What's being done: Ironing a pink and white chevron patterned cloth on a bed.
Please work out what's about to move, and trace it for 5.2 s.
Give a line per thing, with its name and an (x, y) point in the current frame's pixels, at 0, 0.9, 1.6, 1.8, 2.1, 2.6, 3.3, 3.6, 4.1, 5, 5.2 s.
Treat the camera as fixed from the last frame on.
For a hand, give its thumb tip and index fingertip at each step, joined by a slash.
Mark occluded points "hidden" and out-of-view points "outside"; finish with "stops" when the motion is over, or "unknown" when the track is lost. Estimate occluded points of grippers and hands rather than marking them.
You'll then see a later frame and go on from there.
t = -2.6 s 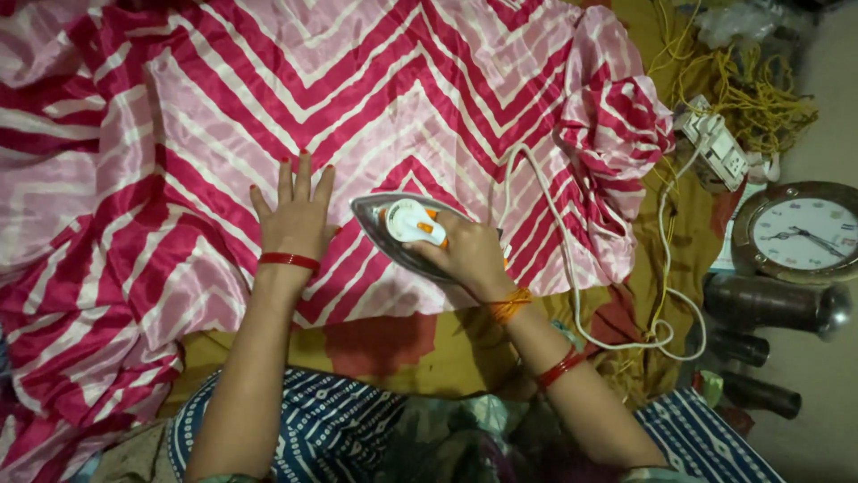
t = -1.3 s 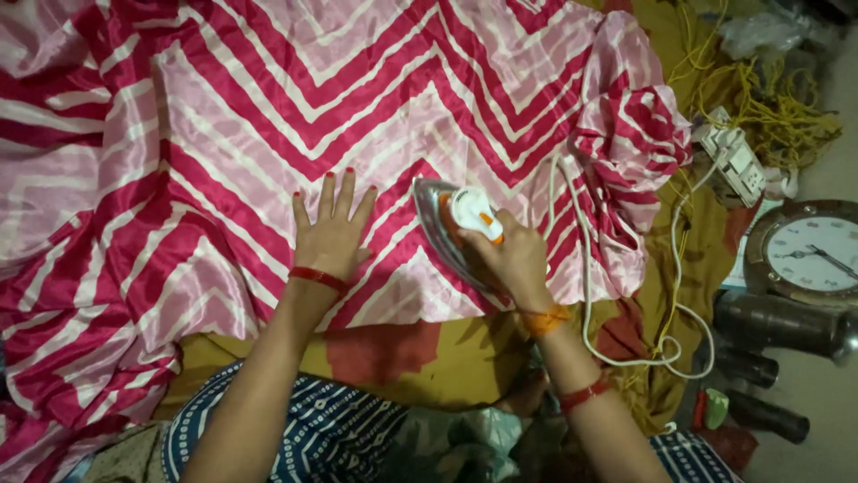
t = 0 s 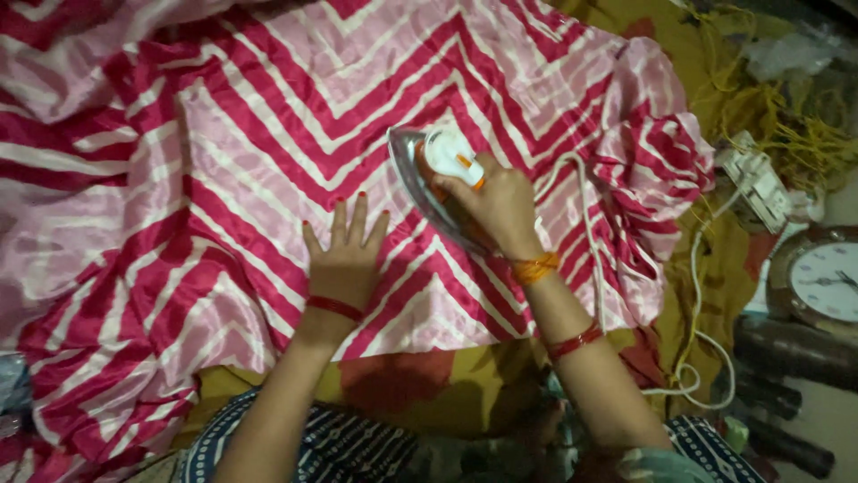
orange and white electric iron: (445, 185) (398, 206) (363, 208) (346, 229) (314, 175) (321, 247) (300, 235) (328, 303) (320, 286) (484, 358) (522, 354)
pink and white chevron cloth: (382, 188) (360, 173) (342, 182) (342, 175) (338, 182) (344, 183) (336, 193) (334, 198) (332, 203) (331, 174) (330, 179)
left hand: (384, 254)/(381, 211) (337, 254)/(317, 190) (306, 236)/(271, 175) (291, 234)/(252, 179) (297, 238)/(255, 178) (246, 235)/(243, 182) (237, 220)/(223, 175) (236, 235)/(221, 184) (222, 209)/(216, 166) (280, 301)/(274, 304) (259, 316)/(250, 308)
right hand: (435, 182)/(471, 166) (388, 217)/(418, 180) (345, 211)/(380, 179) (331, 239)/(361, 198) (288, 172)/(327, 145) (300, 257)/(336, 210) (273, 240)/(312, 204) (306, 324)/(326, 271) (288, 302)/(324, 268) (472, 382)/(475, 335) (515, 379)/(519, 338)

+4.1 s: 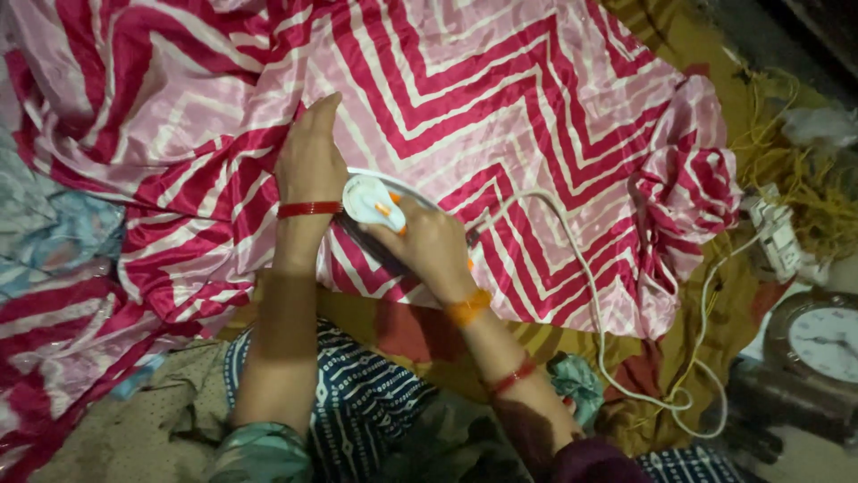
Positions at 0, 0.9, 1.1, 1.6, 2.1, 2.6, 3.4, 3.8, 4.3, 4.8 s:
orange and white electric iron: (390, 220) (510, 328) (544, 334) (499, 334) (526, 329) (558, 327) (470, 310) (466, 296) (443, 293) (458, 321)
pink and white chevron cloth: (416, 150) (396, 141) (397, 143) (411, 132) (409, 134) (405, 136) (403, 138) (408, 137) stops
left hand: (323, 133)/(331, 93) (321, 248)/(314, 251) (304, 254)/(296, 246) (297, 253)/(296, 251) (294, 263)/(288, 256) (294, 263)/(291, 259) (294, 257)/(287, 250) (299, 255)/(294, 251) (301, 258)/(296, 257) (320, 257)/(314, 263)
right hand: (362, 226)/(394, 206) (498, 346)/(506, 306) (535, 354)/(543, 320) (468, 356)/(477, 319) (504, 355)/(517, 328) (538, 349)/(550, 322) (440, 331)/(456, 302) (432, 298)/(444, 262) (402, 307)/(428, 279) (423, 326)/(445, 301)

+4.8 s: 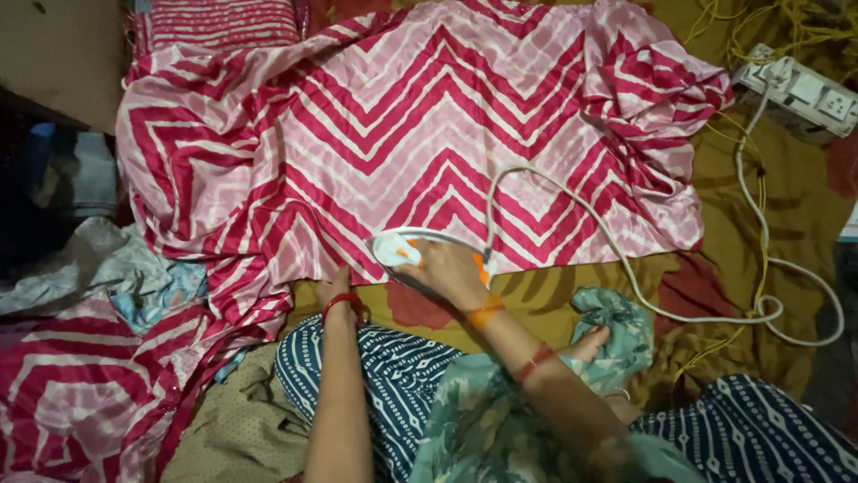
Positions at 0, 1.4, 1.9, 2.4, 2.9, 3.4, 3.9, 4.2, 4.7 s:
orange and white electric iron: (428, 262) (476, 203) (512, 240) (514, 187) (538, 228) (574, 178) (590, 200) (595, 178) (549, 217)
left hand: (346, 265)/(344, 271) (338, 266)/(337, 278) (334, 249)/(335, 251) (327, 251)/(336, 245) (320, 255)/(324, 244) (320, 256)/(323, 245) (317, 253)/(326, 242) (322, 253)/(331, 241) (322, 246)/(332, 231)
right hand: (394, 270)/(415, 251) (471, 187)/(493, 179) (506, 226)/(526, 222) (512, 166)/(532, 172) (538, 217)/(563, 214) (575, 157)/(603, 155) (597, 182)/(622, 186) (597, 156)/(620, 163) (552, 205)/(574, 200)

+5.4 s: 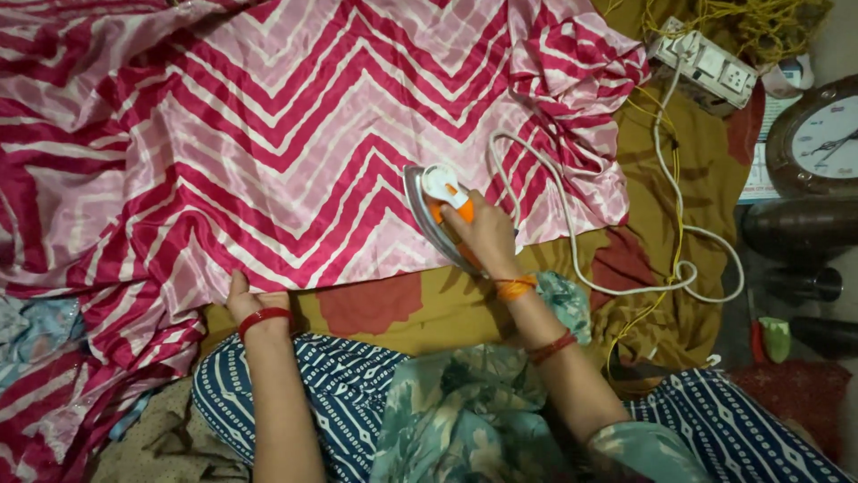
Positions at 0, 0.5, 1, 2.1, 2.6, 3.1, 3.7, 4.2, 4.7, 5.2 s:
orange and white electric iron: (448, 216) (432, 184) (438, 258) (497, 278) (511, 264) (518, 295) stops
pink and white chevron cloth: (302, 145) (305, 143) (301, 144) (306, 141) (299, 141) (288, 151) (260, 142) (261, 115) (276, 124) (293, 4)
left hand: (234, 267)/(243, 247) (237, 266)/(245, 246) (240, 267)/(248, 249) (238, 269)/(244, 250) (236, 265)/(249, 247) (246, 246)/(270, 223) (267, 222)/(287, 199) (180, 189)/(187, 156) (178, 225)/(172, 204) outside
right hand: (444, 208)/(467, 196) (422, 174)/(442, 158) (439, 267)/(445, 237) (511, 276)/(510, 261) (535, 269)/(539, 247) (635, 255)/(630, 235) (382, 160)/(366, 143) (449, 132)/(431, 106) (513, 215)/(511, 182) outside

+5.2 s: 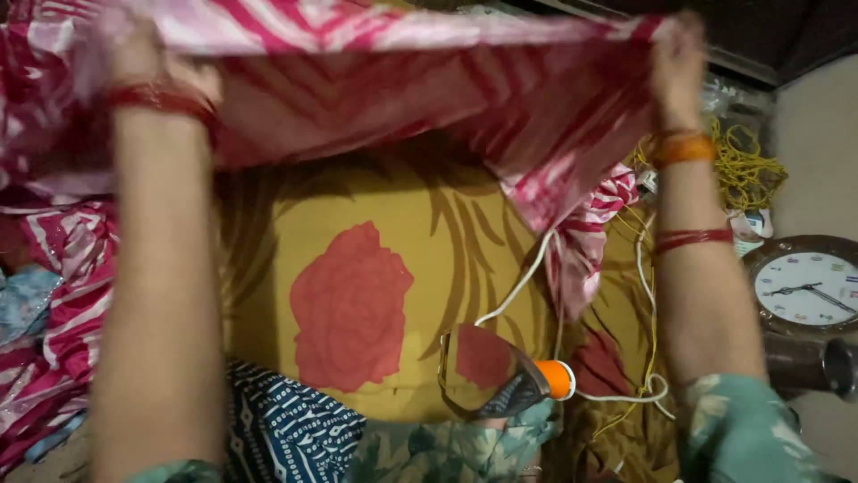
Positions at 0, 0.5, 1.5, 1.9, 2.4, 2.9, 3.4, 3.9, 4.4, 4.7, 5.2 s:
orange and white electric iron: (501, 372) (501, 372) (501, 372) (501, 372) (514, 381) (632, 367) (561, 173) (482, 162) (477, 161) (483, 186) (489, 179)
pink and white chevron cloth: (362, 87) (379, 101) (369, 167) (358, 166) (355, 162) (351, 177) (352, 169) (360, 176) (363, 184) (364, 182) (374, 186)
left hand: (137, 5)/outside (192, 185)/(183, 171) (262, 284)/(253, 270) (252, 298)/(239, 284) (256, 298)/(242, 283) (245, 306)/(224, 297) (456, 253)/(452, 224) (481, 310)/(490, 276) (492, 277)/(499, 269) (492, 296)/(494, 290) (516, 268)/(515, 266)
right hand: (674, 31)/(688, 16) (621, 187)/(628, 153) (551, 301)/(572, 292) (564, 326)/(583, 302) (531, 383)/(541, 352) (668, 347)/(677, 320) (616, 161)/(617, 164) (495, 157)/(499, 161) (476, 158)/(490, 145) (481, 187)/(493, 172) (483, 186)/(500, 173)

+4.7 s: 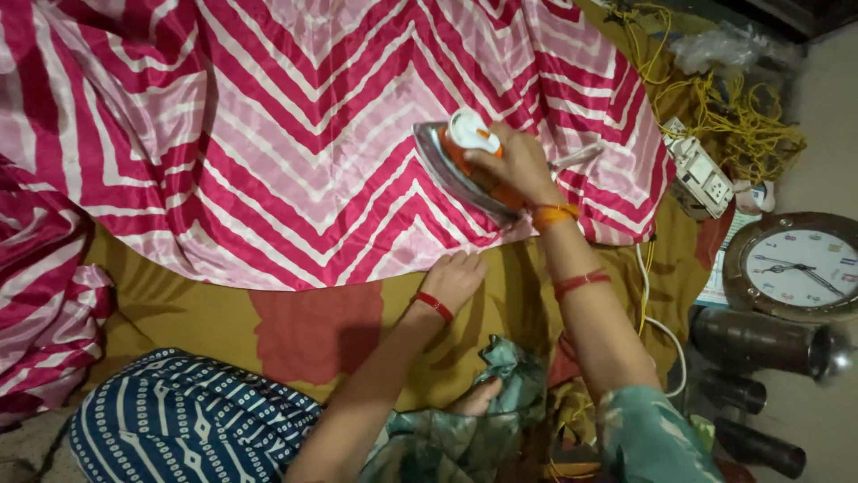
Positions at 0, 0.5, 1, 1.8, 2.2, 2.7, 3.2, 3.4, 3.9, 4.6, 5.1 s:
orange and white electric iron: (469, 164) (473, 154) (469, 209) (458, 244) (435, 269) (385, 262) (347, 197) (332, 205) (273, 247) (249, 301) (216, 262)
pink and white chevron cloth: (322, 145) (336, 147) (324, 145) (311, 143) (309, 146) (305, 133) (294, 136) (292, 134) (301, 142) (302, 152) (269, 151)
left hand: (472, 274)/(475, 267) (499, 242)/(499, 239) (404, 313)/(401, 300) (266, 272)/(265, 270) (265, 272)/(261, 267) (234, 237)/(222, 239) (179, 244)/(197, 241) (169, 254)/(176, 244) (149, 241)/(152, 236) (126, 264)/(107, 262) (113, 260)/(78, 229)
right hand: (466, 153)/(481, 134) (468, 151)/(489, 134) (465, 211)/(479, 187) (452, 229)/(474, 207) (426, 267)/(448, 242) (370, 258)/(395, 226) (330, 190)/(369, 175) (314, 195)/(354, 165) (250, 268)/(275, 231) (227, 328)/(244, 280) (170, 277)/(204, 234)

